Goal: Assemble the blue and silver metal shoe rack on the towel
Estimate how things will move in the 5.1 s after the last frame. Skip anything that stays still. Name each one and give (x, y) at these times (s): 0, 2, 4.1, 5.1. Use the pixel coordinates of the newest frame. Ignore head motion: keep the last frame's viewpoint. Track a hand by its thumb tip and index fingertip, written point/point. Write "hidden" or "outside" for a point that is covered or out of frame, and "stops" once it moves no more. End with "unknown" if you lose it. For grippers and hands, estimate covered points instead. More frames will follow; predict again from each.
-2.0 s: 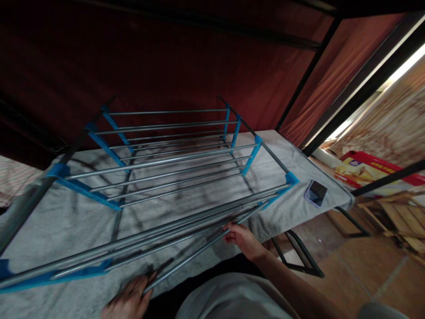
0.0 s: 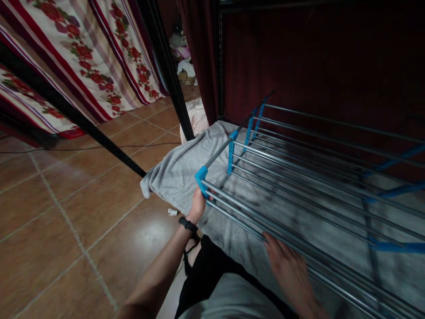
blue and silver metal shoe rack: (299, 191) (289, 181) (290, 178) (296, 185)
left hand: (203, 184)/(211, 193) (204, 185)/(209, 199) (207, 193)/(206, 197) (217, 202)/(219, 196)
right hand: (267, 248)/(263, 233) (212, 208)/(210, 198) unknown

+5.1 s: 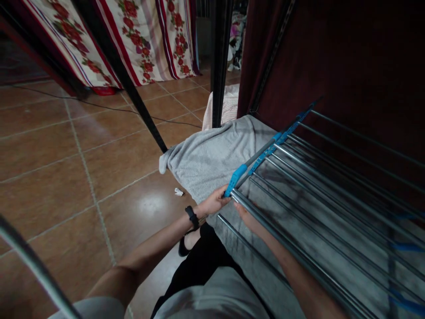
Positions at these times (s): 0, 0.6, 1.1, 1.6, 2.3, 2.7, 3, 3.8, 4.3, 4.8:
blue and silver metal shoe rack: (325, 208) (325, 210) (327, 211) (331, 211) (333, 212) (332, 208) (331, 209) (329, 215) (314, 203) (318, 207)
silver metal rod: (272, 267) (272, 267) (272, 267) (272, 267) (272, 267) (272, 267) (272, 267) (279, 271) (272, 248) (278, 252)
left hand: (235, 201)/(238, 194) (235, 202)/(243, 195) (235, 203)/(242, 195) (233, 202)/(236, 181) (241, 189)/(242, 171) (243, 192)/(245, 165) (245, 192)/(246, 171) (219, 199)/(226, 183) (226, 205)/(225, 198) (227, 201)/(227, 202)

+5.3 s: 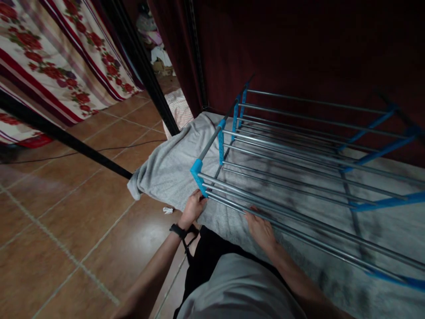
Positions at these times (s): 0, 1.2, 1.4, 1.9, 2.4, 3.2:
silver metal rod: (264, 221) (266, 221) (263, 220) (266, 216) (272, 221) (274, 223)
right hand: (249, 218)/(244, 212) (249, 217)/(243, 212) (248, 217)/(243, 211) (252, 218)/(252, 212) (277, 244)/(272, 228) (388, 292)/(407, 294)

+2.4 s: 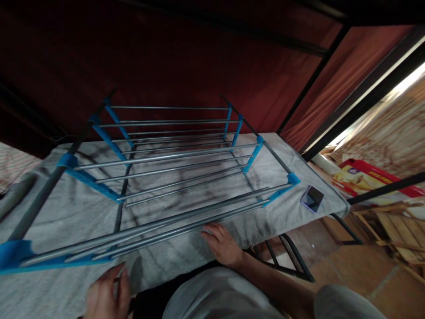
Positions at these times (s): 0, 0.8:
right hand: (211, 243)/(201, 234) (271, 215)/(277, 209)

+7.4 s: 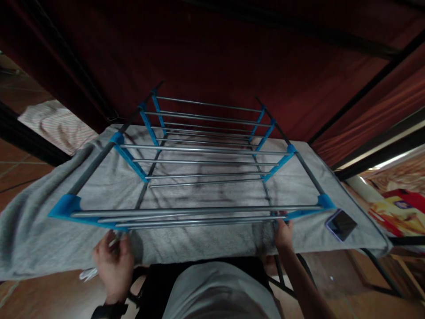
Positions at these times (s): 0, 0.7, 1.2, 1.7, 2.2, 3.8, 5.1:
blue and silver metal shoe rack: (207, 168) (209, 169) (210, 169) (213, 167) (213, 166) (212, 165) (230, 155)
silver metal rod: (207, 223) (204, 226) (207, 224) (208, 224) (210, 223) (208, 224) (245, 216)
left hand: (127, 238)/(117, 231) (238, 226)/(250, 216) (248, 215)/(255, 212) (248, 217)/(258, 213) (249, 217)/(262, 209) (244, 221)/(261, 211) (304, 144)/(293, 147)
right hand: (278, 218)/(280, 214) (283, 234)/(289, 229) (288, 215)/(291, 212) (288, 213)/(288, 209) (290, 212)/(288, 210) (295, 217)/(299, 207) (309, 169)/(298, 168)

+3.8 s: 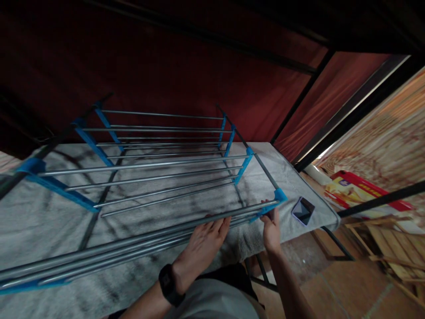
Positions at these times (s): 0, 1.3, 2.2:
blue and silver metal shoe rack: (176, 180) (191, 167) (189, 167)
silver metal rod: (176, 246) (212, 228) (213, 227)
left hand: (214, 233)/(230, 218) (259, 147)/(251, 151) (259, 149)/(250, 152)
right hand: (263, 216)/(265, 205) (264, 170)/(256, 170) (263, 170)/(257, 167)

